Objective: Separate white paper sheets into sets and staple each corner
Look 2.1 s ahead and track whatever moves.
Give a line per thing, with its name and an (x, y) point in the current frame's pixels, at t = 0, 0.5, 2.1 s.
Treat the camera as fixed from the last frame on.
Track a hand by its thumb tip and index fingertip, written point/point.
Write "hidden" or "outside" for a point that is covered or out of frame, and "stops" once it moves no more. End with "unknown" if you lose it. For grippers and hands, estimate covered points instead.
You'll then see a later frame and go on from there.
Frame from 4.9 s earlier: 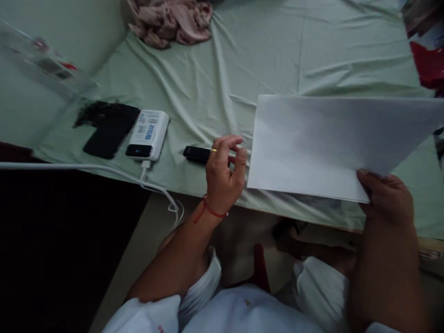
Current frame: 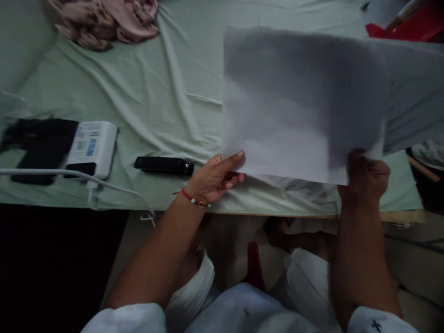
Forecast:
stack of white paper sheets: (309, 106) (310, 119) (289, 133)
left hand: (255, 154)/(240, 165) (254, 170)/(244, 182) (246, 156)/(243, 168)

